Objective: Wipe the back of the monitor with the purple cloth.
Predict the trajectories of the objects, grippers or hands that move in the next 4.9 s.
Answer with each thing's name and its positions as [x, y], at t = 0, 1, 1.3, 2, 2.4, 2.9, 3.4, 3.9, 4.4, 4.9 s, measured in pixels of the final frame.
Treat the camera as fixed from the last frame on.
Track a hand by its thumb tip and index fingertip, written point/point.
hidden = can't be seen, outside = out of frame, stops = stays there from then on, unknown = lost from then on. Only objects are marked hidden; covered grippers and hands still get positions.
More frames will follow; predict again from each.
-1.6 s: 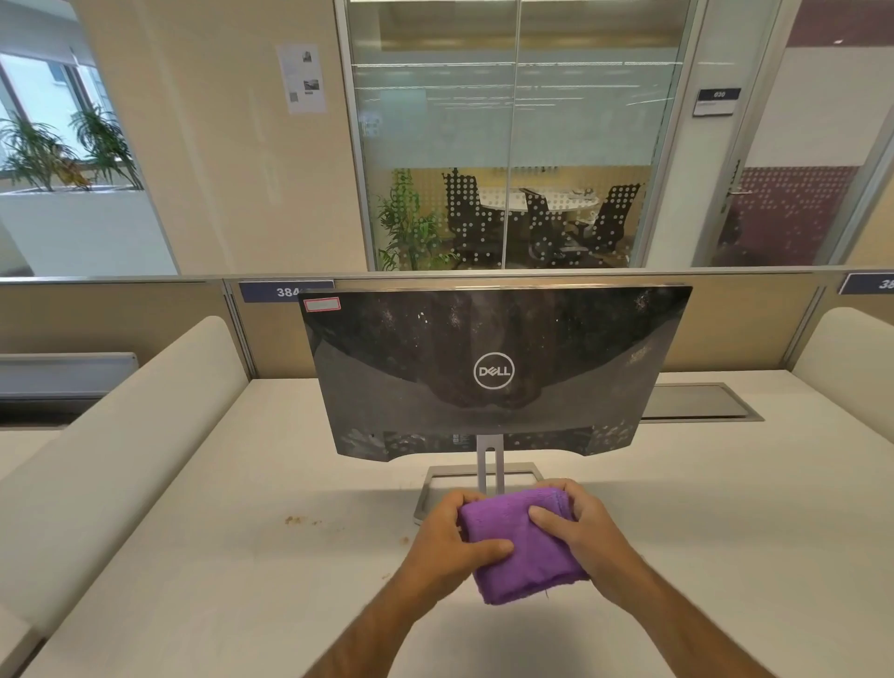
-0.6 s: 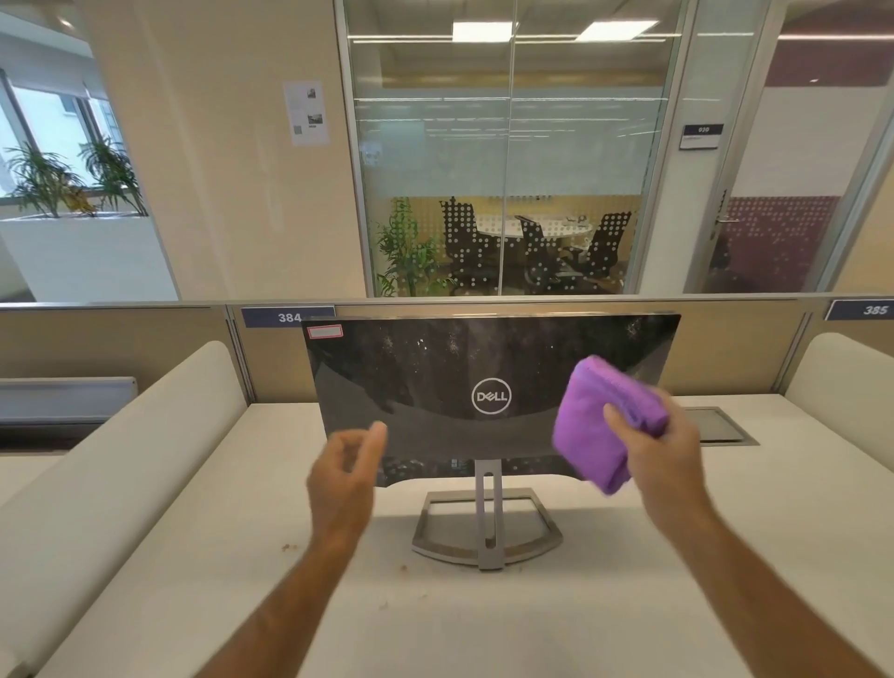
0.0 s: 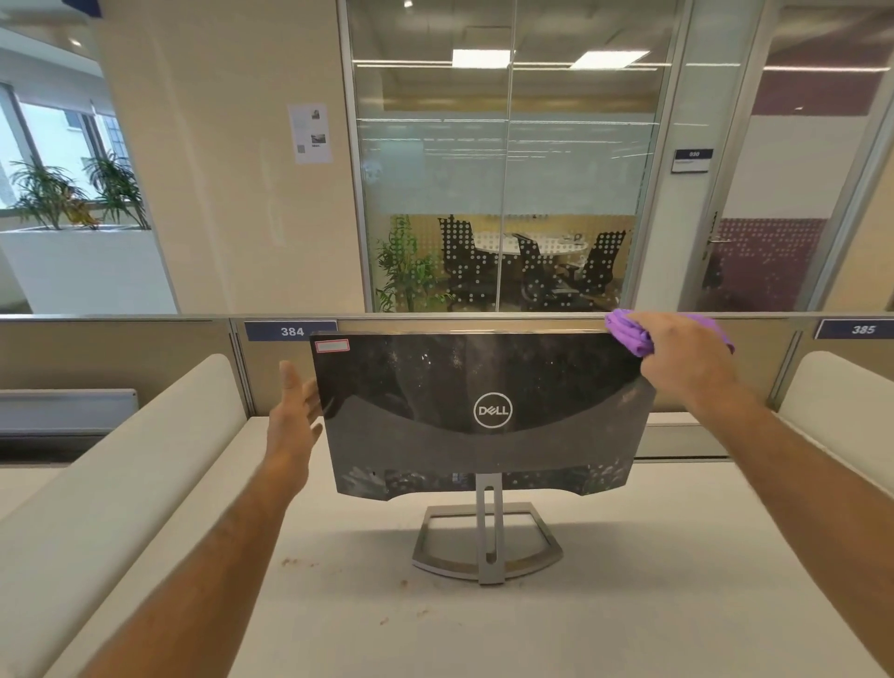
purple cloth: [651, 333] [617, 286] [564, 317] [492, 320] [513, 309] [461, 295] [374, 314] [368, 330] [336, 322] [310, 350]
left hand: [289, 366]/[325, 374] [290, 366]/[322, 374] [290, 366]/[321, 374] [292, 367]/[321, 375] [291, 366]/[322, 375] [288, 367]/[322, 374] [285, 367]/[322, 377] [277, 368]/[322, 375] [268, 368]/[321, 376] [251, 366]/[322, 375]
right hand: [648, 355]/[635, 318] [621, 307]/[614, 266] [567, 323]/[550, 293] [491, 337]/[467, 308] [530, 327]/[505, 290] [471, 318]/[449, 283] [376, 327]/[352, 297] [365, 347]/[343, 315] [345, 327]/[319, 296] [324, 363]/[303, 333]

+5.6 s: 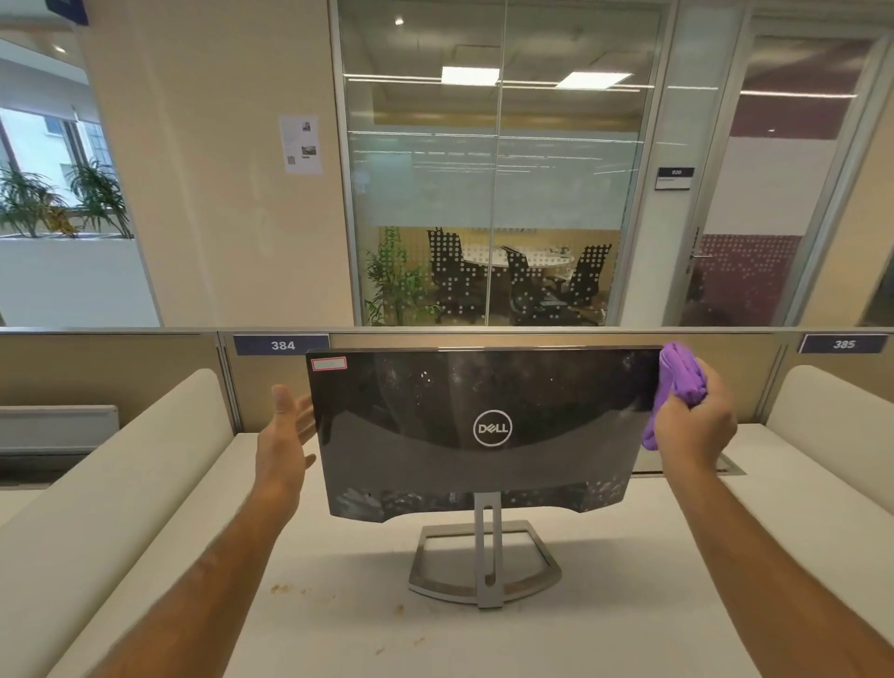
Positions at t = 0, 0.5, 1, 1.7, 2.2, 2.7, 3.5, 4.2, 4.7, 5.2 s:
purple cloth: [675, 389] [653, 380] [642, 398] [605, 417] [606, 390] [581, 398] [562, 378] [517, 407] [510, 374] [475, 411]
right hand: [675, 383]/[698, 360] [643, 420]/[647, 371] [652, 441]/[622, 404] [621, 453]/[580, 424] [607, 435]/[573, 402] [585, 426]/[553, 398] [552, 424]/[520, 401] [519, 444]/[482, 427] [497, 412]/[470, 387] [476, 444]/[441, 433]

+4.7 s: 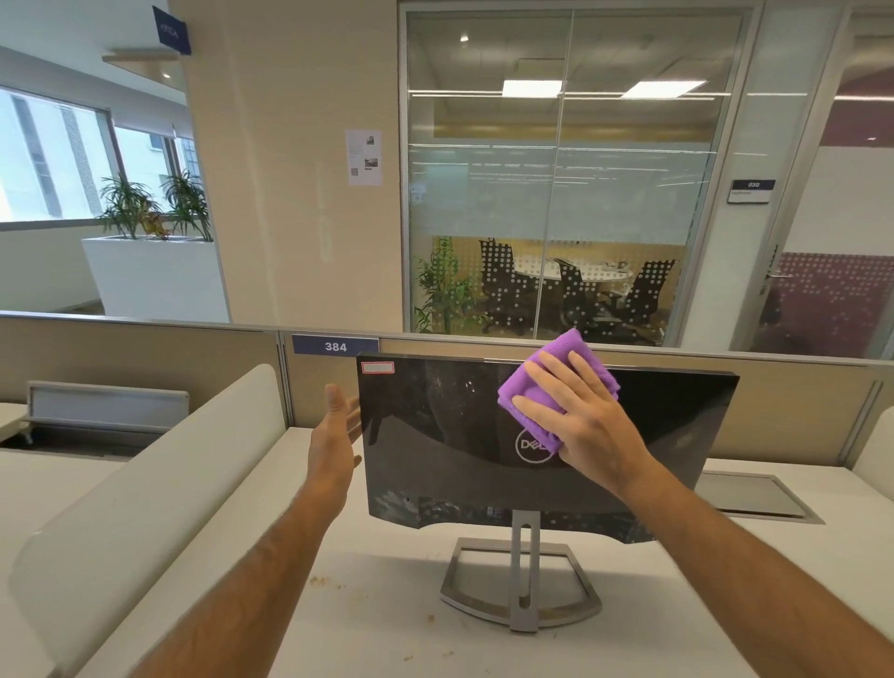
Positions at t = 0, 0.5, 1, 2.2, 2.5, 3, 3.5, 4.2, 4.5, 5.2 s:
purple cloth: [557, 390] [518, 425] [506, 381] [422, 405] [406, 414] [396, 408] [408, 413] [429, 412] [447, 411] [399, 388]
left hand: [339, 389]/[362, 391] [340, 390]/[363, 390] [337, 390]/[364, 391] [323, 387]/[366, 393] [314, 388]/[365, 393] [301, 389]/[361, 397] stops
right hand: [541, 428]/[515, 401] [518, 460]/[483, 445] [495, 422]/[464, 398] [427, 433]/[393, 420] [420, 448]/[387, 440] [405, 436]/[376, 422] [416, 452]/[389, 437] [436, 459]/[402, 443] [451, 443]/[416, 426] [400, 410]/[373, 367]

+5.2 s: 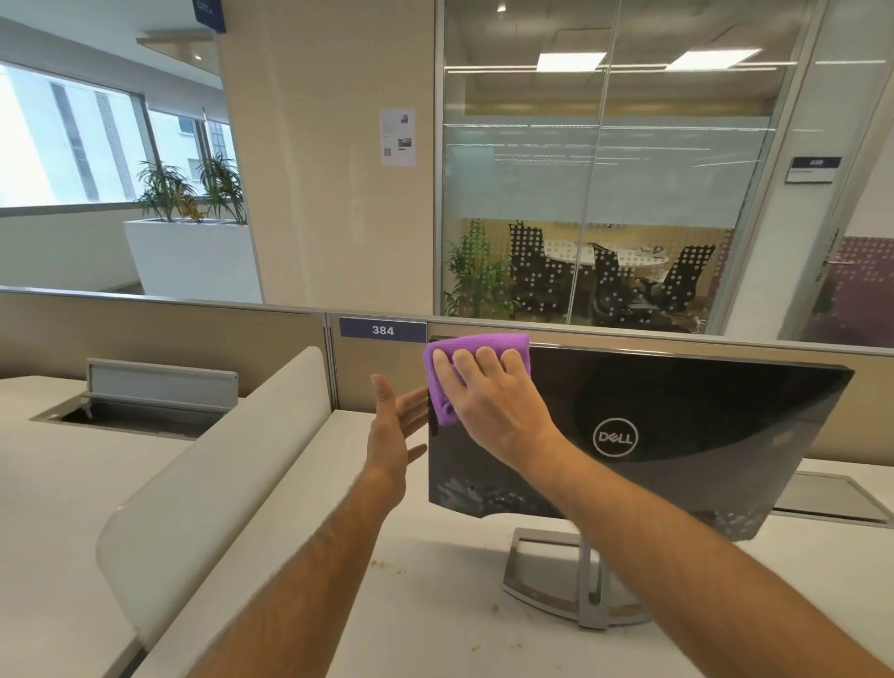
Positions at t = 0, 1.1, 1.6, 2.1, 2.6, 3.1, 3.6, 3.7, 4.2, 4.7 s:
purple cloth: [475, 375] [532, 423] [555, 417] [590, 434] [632, 425] [661, 467] [702, 441] [711, 452] [748, 482] [792, 449]
left hand: [383, 374]/[438, 386] [394, 377]/[436, 383] [401, 380]/[441, 385] [407, 382]/[439, 384] [411, 380]/[442, 384] [416, 380]/[443, 384] [422, 381]/[438, 383] stops
right hand: [474, 397]/[449, 352] [543, 459]/[507, 437] [564, 467]/[527, 442] [600, 471]/[562, 446] [636, 474]/[602, 442] [678, 513]/[635, 483] [711, 486]/[682, 443] [721, 500]/[686, 457] [769, 526]/[727, 483] [787, 499]/[785, 436]

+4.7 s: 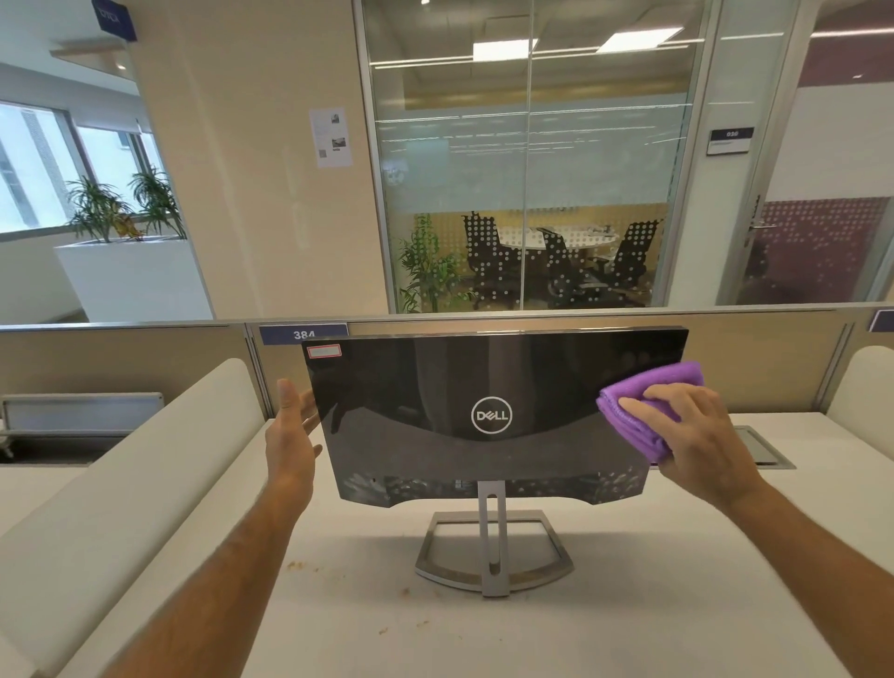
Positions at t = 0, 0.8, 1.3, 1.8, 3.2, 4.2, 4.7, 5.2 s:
purple cloth: [648, 408] [658, 420] [646, 444] [665, 454] [623, 457] [595, 438] [579, 472] [556, 443]
right hand: [650, 454]/[638, 397] [651, 451]/[668, 411] [656, 505]/[639, 449] [690, 510]/[655, 462] [657, 498]/[610, 470] [608, 485]/[578, 452] [607, 511]/[562, 488] [570, 476]/[536, 454]

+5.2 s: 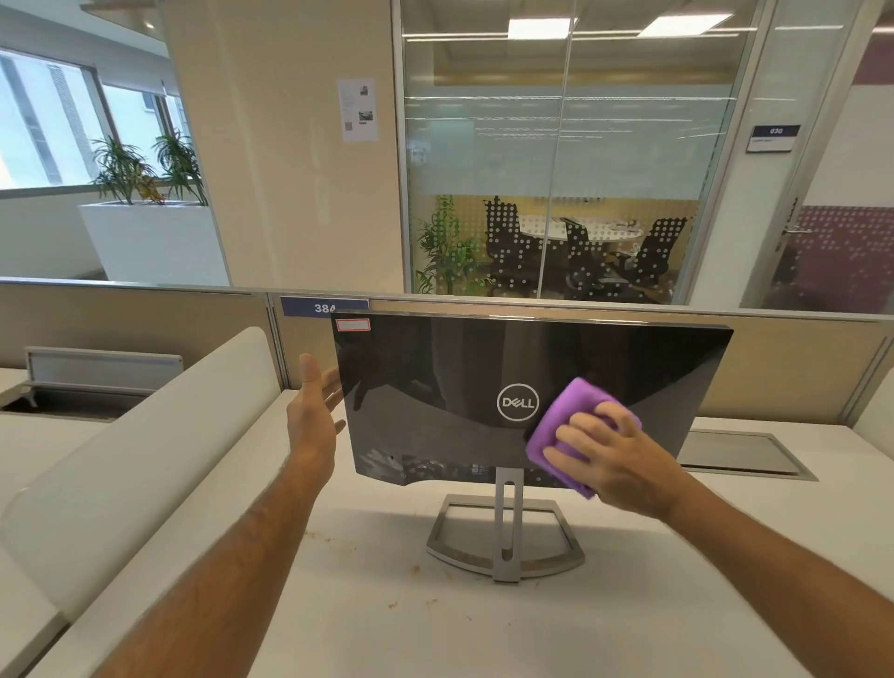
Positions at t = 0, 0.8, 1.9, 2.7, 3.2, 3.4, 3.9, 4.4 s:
purple cloth: [581, 435] [545, 447] [521, 439] [476, 429] [451, 448] [439, 419] [416, 416] [383, 403]
left hand: [311, 358]/[345, 361] [309, 357]/[343, 360] [305, 360]/[342, 363] [298, 357]/[342, 364] [293, 356]/[342, 364] stops
right hand: [592, 470]/[560, 444] [559, 477]/[524, 456] [532, 491]/[498, 465] [480, 476]/[452, 452] [459, 492]/[427, 465] [443, 456]/[415, 426] [417, 459]/[390, 429] [379, 443]/[357, 408]

